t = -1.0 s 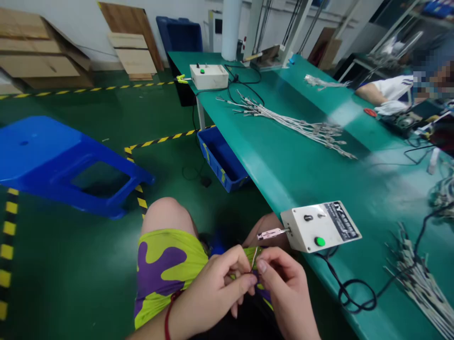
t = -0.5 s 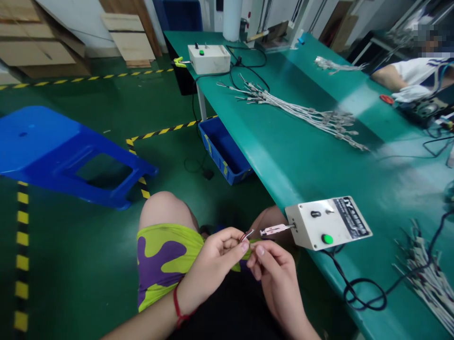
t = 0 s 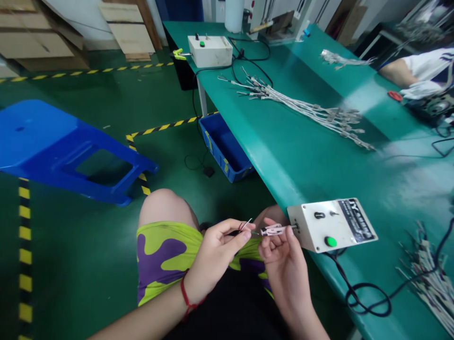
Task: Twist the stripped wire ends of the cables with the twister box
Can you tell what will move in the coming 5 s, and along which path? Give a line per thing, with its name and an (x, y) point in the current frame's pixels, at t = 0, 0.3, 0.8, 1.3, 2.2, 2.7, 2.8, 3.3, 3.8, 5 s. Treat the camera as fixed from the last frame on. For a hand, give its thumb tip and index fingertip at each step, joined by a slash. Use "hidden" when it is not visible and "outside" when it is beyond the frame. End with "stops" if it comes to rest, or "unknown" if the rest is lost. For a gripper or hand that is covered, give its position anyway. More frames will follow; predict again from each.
white cable with stripped coloured wires: (241, 230) (248, 227) (245, 228) (247, 229) (249, 230) (243, 233) (241, 234) (252, 260) (255, 259) (243, 227)
left hand: (253, 231)/(253, 229) (263, 230)/(261, 231) (257, 228)/(252, 235) (259, 229)/(253, 236) (259, 230)/(259, 231) (253, 230)/(248, 240) (251, 233)/(246, 242) (265, 261)/(259, 266) (266, 260)/(266, 268) (252, 228)/(253, 227)
right hand: (286, 226)/(272, 220) (286, 226)/(275, 217) (283, 227)/(279, 219) (283, 228)/(280, 220) (285, 236)/(276, 230) (311, 259)/(329, 247) (307, 264)/(315, 255) (264, 256)/(264, 257) (268, 259)/(269, 256) (282, 229)/(265, 225)

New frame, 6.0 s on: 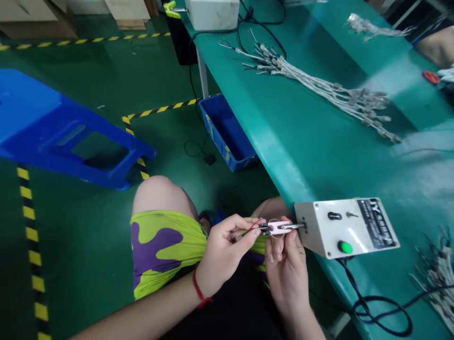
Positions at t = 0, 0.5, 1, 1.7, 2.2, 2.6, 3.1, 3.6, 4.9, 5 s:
white cable with stripped coloured wires: (248, 230) (249, 229) (249, 230) (246, 233) (243, 236) (242, 247) (255, 262) (257, 260) (249, 254) (245, 248)
left hand: (260, 231)/(256, 235) (260, 229)/(259, 235) (261, 230)/(259, 234) (260, 230)/(257, 237) (258, 232)/(252, 242) (257, 245)/(252, 254) (268, 264)/(269, 269) (268, 264)/(272, 270) (259, 257)/(262, 259) (256, 247)/(257, 249)
right hand: (290, 229)/(284, 219) (291, 229)/(282, 219) (292, 229)/(282, 218) (320, 253)/(357, 245) (318, 254)/(352, 249) (283, 267)/(287, 260) (274, 256)/(273, 262) (275, 267)/(277, 257) (268, 259)/(269, 257) (269, 250)/(267, 251)

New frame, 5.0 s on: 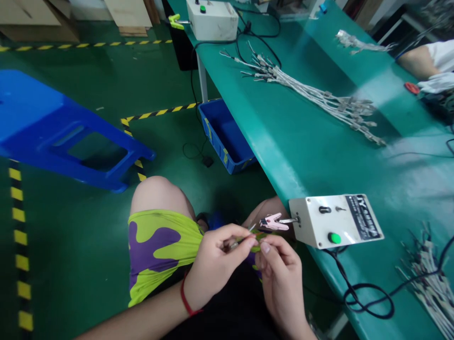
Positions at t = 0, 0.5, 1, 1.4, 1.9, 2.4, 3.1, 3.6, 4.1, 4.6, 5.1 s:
white cable with stripped coloured wires: (243, 241) (240, 223) (244, 225) (244, 225) (243, 227) (241, 227) (247, 249) (255, 255) (249, 251) (240, 232) (241, 225)
left hand: (253, 239)/(254, 242) (251, 222)/(251, 225) (255, 224)/(252, 228) (254, 223)/(253, 229) (255, 224)/(255, 229) (251, 224)/(250, 231) (260, 248)/(263, 252) (264, 261)/(275, 262) (265, 254)/(272, 255) (249, 233)/(253, 233) (252, 226)/(253, 224)
right hand: (265, 242)/(263, 244) (288, 222)/(277, 215) (287, 220)/(278, 214) (286, 220)/(278, 214) (284, 236)/(270, 231) (313, 246)/(338, 240) (265, 249)/(265, 244) (269, 244)/(268, 247) (271, 264)/(277, 252) (274, 238)/(265, 238) (286, 223)/(274, 215)

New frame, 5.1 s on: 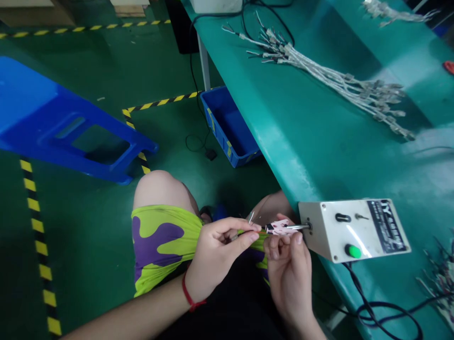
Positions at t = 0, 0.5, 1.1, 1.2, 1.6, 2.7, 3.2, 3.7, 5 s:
white cable with stripped coloured wires: (245, 231) (248, 231) (249, 231) (250, 231) (248, 231) (253, 278) (264, 305) (275, 321) (274, 333)
left hand: (257, 233)/(257, 231) (261, 233)/(262, 233) (261, 233)/(262, 233) (262, 233)/(263, 234) (263, 232)/(265, 232) (264, 283)/(267, 293) (278, 314)/(284, 314) outside outside

